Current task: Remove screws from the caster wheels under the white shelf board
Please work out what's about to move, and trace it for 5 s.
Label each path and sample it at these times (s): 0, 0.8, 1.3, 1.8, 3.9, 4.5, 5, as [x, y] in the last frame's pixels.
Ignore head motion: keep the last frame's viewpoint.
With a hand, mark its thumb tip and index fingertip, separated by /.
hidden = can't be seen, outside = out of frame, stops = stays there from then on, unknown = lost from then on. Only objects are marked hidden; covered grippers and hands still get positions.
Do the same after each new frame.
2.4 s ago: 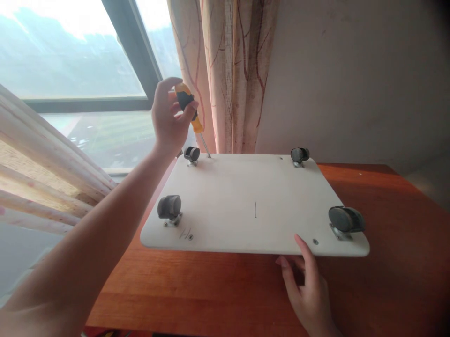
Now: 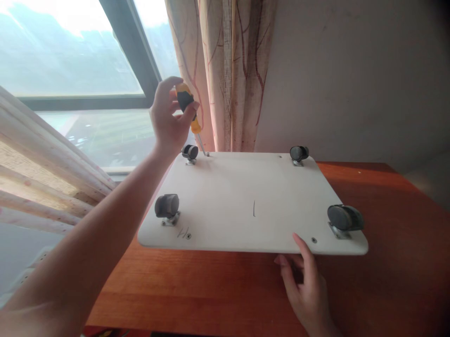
left hand: [194, 108]/[185, 86] [197, 108]/[187, 87] [197, 103]/[198, 87] [199, 95]/[196, 88] unknown

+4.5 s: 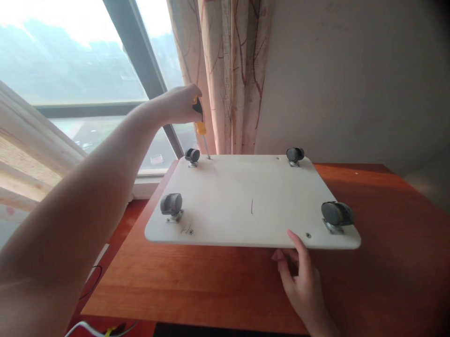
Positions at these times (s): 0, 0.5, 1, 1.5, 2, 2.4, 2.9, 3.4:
left hand: [200, 120]/[200, 102] [211, 115]/[201, 106] [205, 118]/[191, 104] [210, 120]/[202, 107] [216, 118]/[207, 113] [208, 123]/[205, 101] [207, 121]/[205, 103] [209, 118]/[211, 103]

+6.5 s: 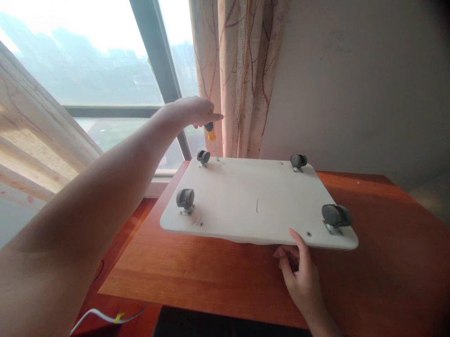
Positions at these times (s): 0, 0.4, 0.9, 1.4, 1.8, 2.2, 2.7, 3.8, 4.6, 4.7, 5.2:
yellow and black screwdriver: [210, 129] [210, 130] [211, 130] [211, 131] [212, 131] [209, 131] [206, 131] [212, 126] [281, 243] [284, 248] [348, 287]
right hand: [283, 253]/[288, 232] [283, 253]/[287, 232] [283, 253]/[287, 232] [282, 253]/[287, 231] [283, 253]/[287, 232] [282, 253]/[287, 232] [283, 254]/[288, 232] [281, 254]/[287, 232] [307, 258]/[277, 240] [309, 261]/[278, 243] [351, 290]/[333, 275]

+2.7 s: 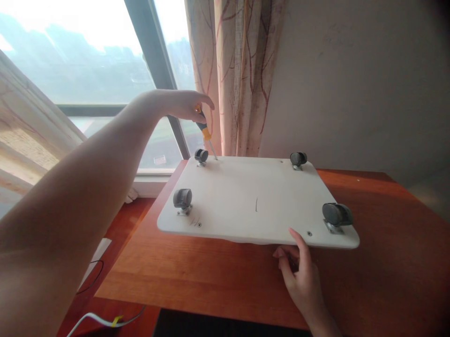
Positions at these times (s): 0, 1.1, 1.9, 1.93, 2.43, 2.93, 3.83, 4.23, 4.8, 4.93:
yellow and black screwdriver: [203, 129] [209, 124] [281, 258] [284, 263] [357, 307] [385, 288] [340, 256] [337, 257] [346, 273] [346, 273]
left hand: [202, 122]/[202, 110] [211, 120]/[203, 108] [274, 278]/[286, 279] [276, 289]/[287, 291] [232, 296]/[248, 292] [162, 258]/[167, 246] [170, 237]/[169, 233] [171, 233]/[170, 231] [174, 201]/[176, 196] [176, 190]/[183, 192]
right hand: [283, 253]/[288, 231] [281, 254]/[287, 232] [308, 259]/[277, 240] [309, 262]/[278, 244] [352, 291]/[334, 276] [369, 278]/[369, 274] [333, 251]/[336, 252] [330, 250]/[336, 252] [365, 233]/[361, 230] [354, 216]/[354, 204]

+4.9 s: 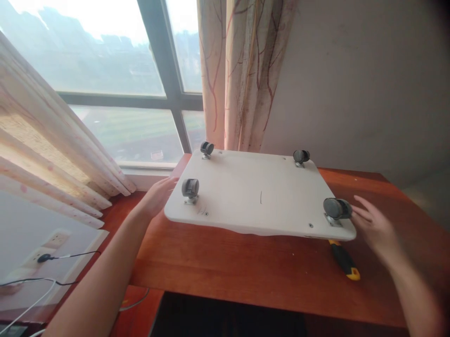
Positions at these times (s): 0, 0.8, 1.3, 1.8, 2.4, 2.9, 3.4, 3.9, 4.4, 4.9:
yellow and black screwdriver: [339, 251] [339, 251] [339, 251] [339, 251] [339, 251] [339, 251] [356, 245] [302, 201] [270, 202] [272, 206]
white shelf board with caster wheels: [255, 190] [255, 194] [259, 178] [254, 201] [250, 213] [247, 211] stops
left hand: [181, 180]/[187, 183] [189, 174]/[191, 178] [173, 171]/[174, 166] unknown
right hand: [351, 210]/[351, 200] [320, 186]/[315, 188] [344, 190]/[341, 185] [343, 200]/[335, 191] [331, 217]/[318, 202] [339, 229]/[329, 208] [344, 234]/[342, 229] [296, 200]/[288, 188] [270, 201]/[260, 191] [281, 206]/[274, 192]

